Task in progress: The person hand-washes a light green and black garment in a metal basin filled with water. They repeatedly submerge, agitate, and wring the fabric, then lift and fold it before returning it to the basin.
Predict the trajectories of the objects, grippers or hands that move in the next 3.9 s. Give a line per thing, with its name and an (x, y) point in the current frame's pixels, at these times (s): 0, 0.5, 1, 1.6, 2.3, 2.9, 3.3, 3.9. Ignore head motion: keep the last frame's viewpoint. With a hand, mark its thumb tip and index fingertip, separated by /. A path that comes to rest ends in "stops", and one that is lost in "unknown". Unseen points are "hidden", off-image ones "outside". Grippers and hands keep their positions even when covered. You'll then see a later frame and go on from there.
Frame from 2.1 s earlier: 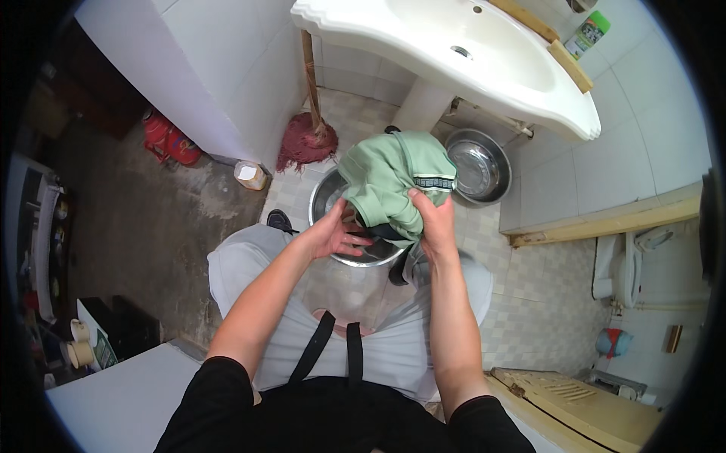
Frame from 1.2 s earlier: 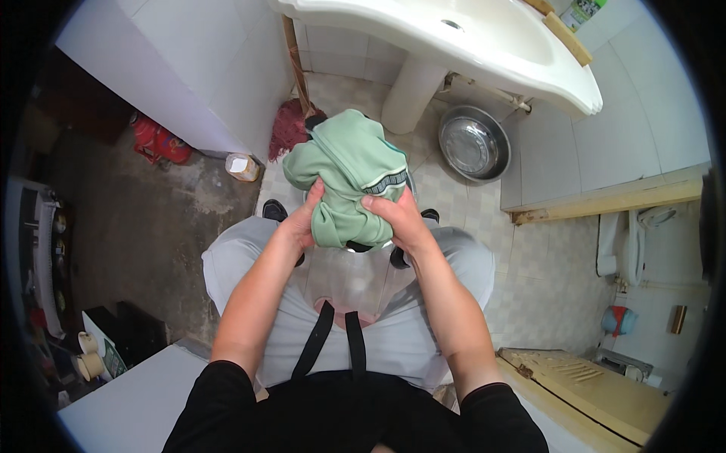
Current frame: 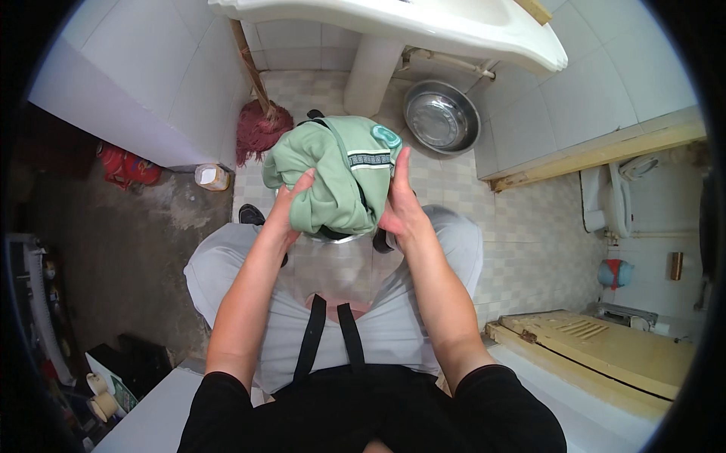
light green and black garment: (336, 176) (330, 181) (347, 170) (349, 167) (332, 187) (322, 193) (338, 200) (334, 193)
left hand: (312, 170)/(319, 165) (320, 182)/(323, 178) (316, 172)/(325, 183) (294, 162)/(312, 168) (281, 161)/(311, 163) (288, 169)/(310, 171) (293, 169)/(317, 168) (292, 168)/(307, 168)
right hand: (404, 147)/(352, 153) (348, 178)/(342, 175) (366, 167)/(362, 160) (373, 163)/(367, 151) (350, 194)/(340, 175) (336, 183)/(332, 167) (374, 169)/(350, 174) (411, 139)/(354, 137)

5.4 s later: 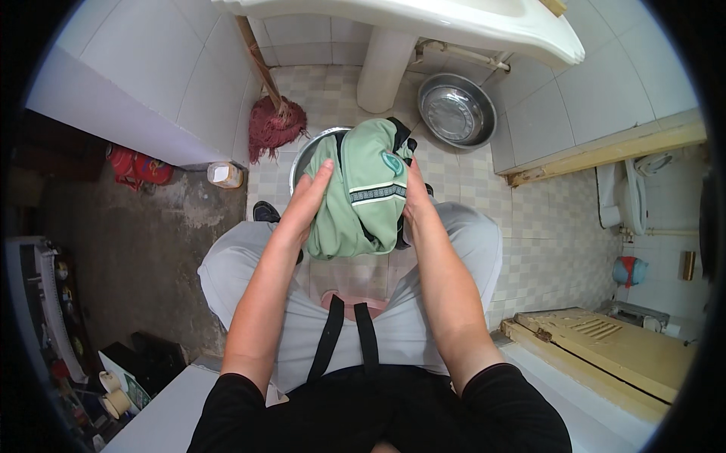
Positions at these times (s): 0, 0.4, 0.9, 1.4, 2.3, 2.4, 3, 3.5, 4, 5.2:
light green and black garment: (361, 190) (349, 192) (357, 203) (359, 197) (357, 203) (356, 205) (365, 183) (364, 162) (363, 182) (361, 169)
left hand: (327, 163)/(334, 171) (352, 188)/(330, 174) (361, 195)/(336, 181) (357, 190)/(341, 171) (358, 203)/(344, 175) (358, 204)/(344, 177) (362, 190)/(352, 168) (334, 189)/(334, 180) (323, 199)/(322, 192) (370, 202)/(361, 214)
right hand: (390, 153)/(390, 144) (370, 147)/(356, 150) (377, 154)/(365, 155) (402, 132)/(365, 138) (378, 137)/(365, 154) (378, 138)/(366, 155) (384, 129)/(382, 113) (407, 127)/(401, 112) (421, 114)/(417, 104) (384, 135)/(371, 122)

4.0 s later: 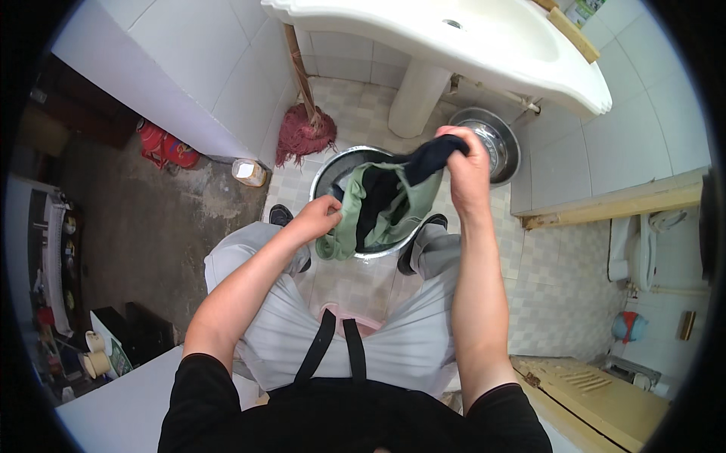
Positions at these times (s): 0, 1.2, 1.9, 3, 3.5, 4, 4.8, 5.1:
light green and black garment: (380, 204) (380, 192) (389, 183) (372, 195) (367, 188) (365, 194) (357, 200) (363, 198)
left hand: (340, 214)/(339, 207) (383, 224)/(374, 234) (359, 197)/(347, 207) (336, 176)/(332, 184) (348, 201)/(342, 186) (360, 207)/(354, 204) (333, 169)/(336, 179) (331, 166)/(342, 176)
right hand: (445, 148)/(442, 137) (406, 164)/(396, 149) (426, 145)/(428, 131) (427, 165)/(431, 164) (417, 141)/(407, 141) (395, 143)/(384, 143) (377, 214)/(367, 174) (392, 166)/(385, 156)

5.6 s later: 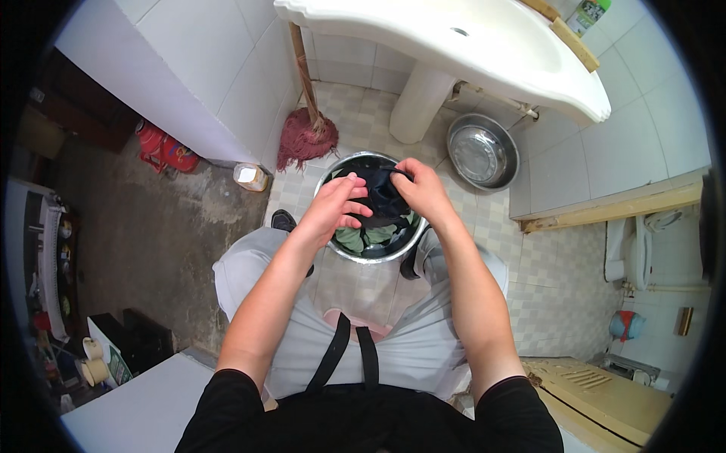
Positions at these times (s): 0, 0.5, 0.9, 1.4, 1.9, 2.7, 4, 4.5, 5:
light green and black garment: (374, 207) (374, 211) (377, 207) (376, 209) (379, 213) (355, 212) (357, 215) (386, 169) (368, 221)
left hand: (355, 175)/(364, 184) (380, 202)/(379, 202) (378, 201)/(380, 200) (374, 202)/(379, 202) (366, 191)/(372, 191) (313, 208)/(321, 204) (345, 268)/(364, 262) (354, 241)/(370, 241) (357, 243)/(371, 242)
right hand: (394, 176)/(398, 173) (376, 181)/(382, 191) (376, 165)/(382, 186) (377, 176)/(377, 190) (373, 190)/(366, 193) (390, 193)/(405, 189) (390, 187)/(389, 189) (463, 100)/(453, 89) (365, 212)/(362, 202)

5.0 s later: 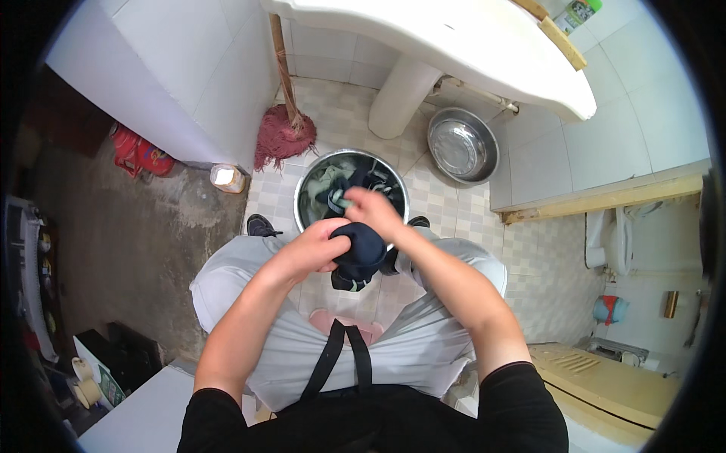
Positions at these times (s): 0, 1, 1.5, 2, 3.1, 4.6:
light green and black garment: (354, 221) (346, 209) (351, 202) (350, 231) (351, 219) (359, 206)
left hand: (346, 245)/(360, 243) (337, 266)/(348, 259) (352, 259)/(356, 257) (350, 254)/(354, 254) (356, 251)/(360, 252) (358, 248)/(359, 248)
right hand: (349, 212)/(346, 202) (379, 190)/(380, 186) (394, 131)/(389, 131) (366, 215)/(360, 215) (356, 222)/(357, 235) (399, 159)/(372, 163)

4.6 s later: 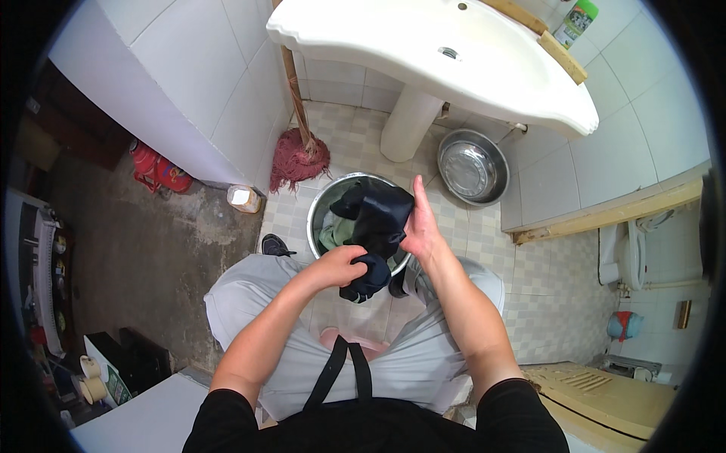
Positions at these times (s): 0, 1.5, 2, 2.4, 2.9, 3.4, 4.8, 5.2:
left hand: (366, 269)/(368, 269) (368, 267)/(370, 267) (357, 245)/(362, 245) (357, 244)/(362, 244) (358, 246)/(363, 244) (360, 250)/(365, 247) (357, 228)/(360, 226) (369, 226)/(368, 230)
right hand: (407, 184)/(381, 187) (401, 187)/(407, 156) (375, 207)/(374, 215) (387, 222)/(372, 215) (388, 219)/(372, 211) (374, 228)/(365, 220) (403, 204)/(406, 191) (374, 223)/(375, 214)

